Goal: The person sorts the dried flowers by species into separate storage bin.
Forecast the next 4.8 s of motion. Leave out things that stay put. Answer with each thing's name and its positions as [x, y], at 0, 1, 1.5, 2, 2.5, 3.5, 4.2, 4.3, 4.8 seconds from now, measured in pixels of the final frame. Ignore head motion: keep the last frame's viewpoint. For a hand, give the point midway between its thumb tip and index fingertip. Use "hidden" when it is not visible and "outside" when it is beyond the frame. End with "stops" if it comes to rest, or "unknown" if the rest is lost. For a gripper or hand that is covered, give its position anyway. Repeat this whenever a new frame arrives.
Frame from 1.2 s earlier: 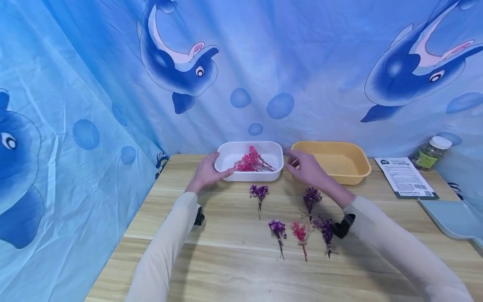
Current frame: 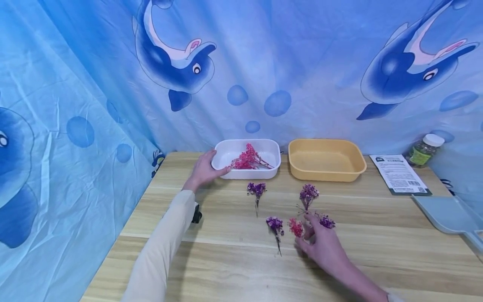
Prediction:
pink dried flower sprig: [297, 229] [296, 230] [294, 228] [293, 210] [278, 186] [238, 153] [227, 154] [227, 160] [229, 162]
right hand: [297, 230] [295, 233] [295, 231] [293, 212] [275, 185] [236, 152] [225, 150] [224, 150] [241, 144]

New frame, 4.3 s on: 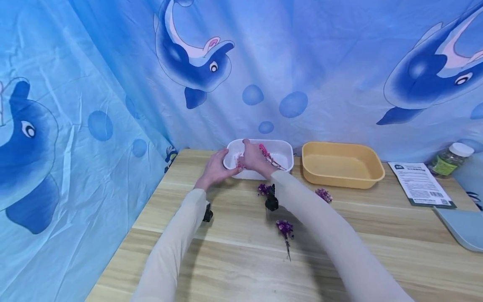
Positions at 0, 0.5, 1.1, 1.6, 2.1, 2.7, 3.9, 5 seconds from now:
left hand: [230, 159] [230, 159] [230, 159] [229, 159] [226, 156] [244, 175] [260, 194] [266, 193]
right hand: [237, 150] [255, 145] [309, 159] [348, 169] [374, 172] [372, 169] stops

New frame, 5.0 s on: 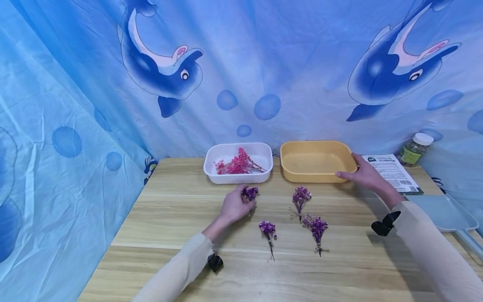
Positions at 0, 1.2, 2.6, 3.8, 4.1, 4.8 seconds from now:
purple dried flower sprig: [251, 194] [253, 196] [262, 193] [295, 163] [304, 156] [314, 153]
left hand: [247, 195] [249, 199] [255, 194] [289, 164] [298, 156] [308, 153]

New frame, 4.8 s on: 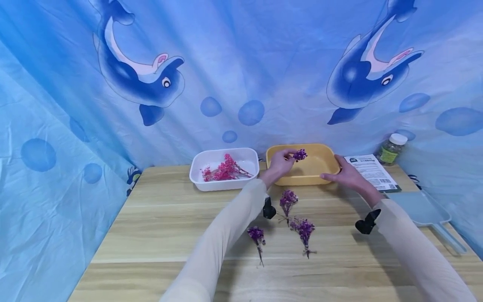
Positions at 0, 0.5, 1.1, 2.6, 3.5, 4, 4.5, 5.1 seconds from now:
purple dried flower sprig: [298, 156] [297, 161] [303, 171] stops
purple dried flower sprig: [288, 200] [288, 200] [288, 200] [288, 199] [288, 195] [291, 177] [294, 156] [291, 153]
left hand: [293, 156] [292, 156] [289, 159] [286, 202] [283, 199] [285, 180] [290, 157] [288, 154]

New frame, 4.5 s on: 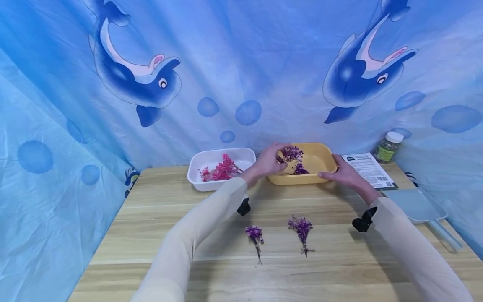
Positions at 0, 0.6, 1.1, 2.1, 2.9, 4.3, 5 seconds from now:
purple dried flower sprig: [291, 155] [289, 153] [290, 152] [292, 170] stops
left hand: [287, 156] [285, 154] [286, 153] [279, 160] [253, 198] [254, 238] [256, 230]

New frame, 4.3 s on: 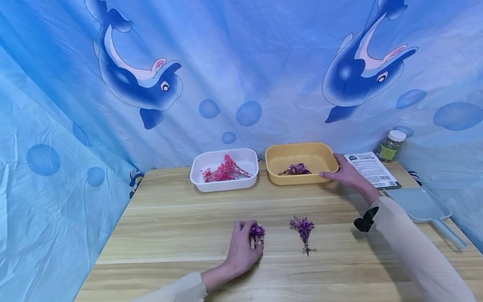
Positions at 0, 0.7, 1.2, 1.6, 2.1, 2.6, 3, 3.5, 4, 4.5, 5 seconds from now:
purple dried flower sprig: [257, 232] [258, 227] [264, 206] [269, 188] [278, 165] [285, 152] [294, 164] stops
left hand: [255, 237] [257, 230] [264, 209] [268, 191] [277, 167] [283, 153] [281, 152] [285, 156] [287, 174] [291, 203] [300, 222]

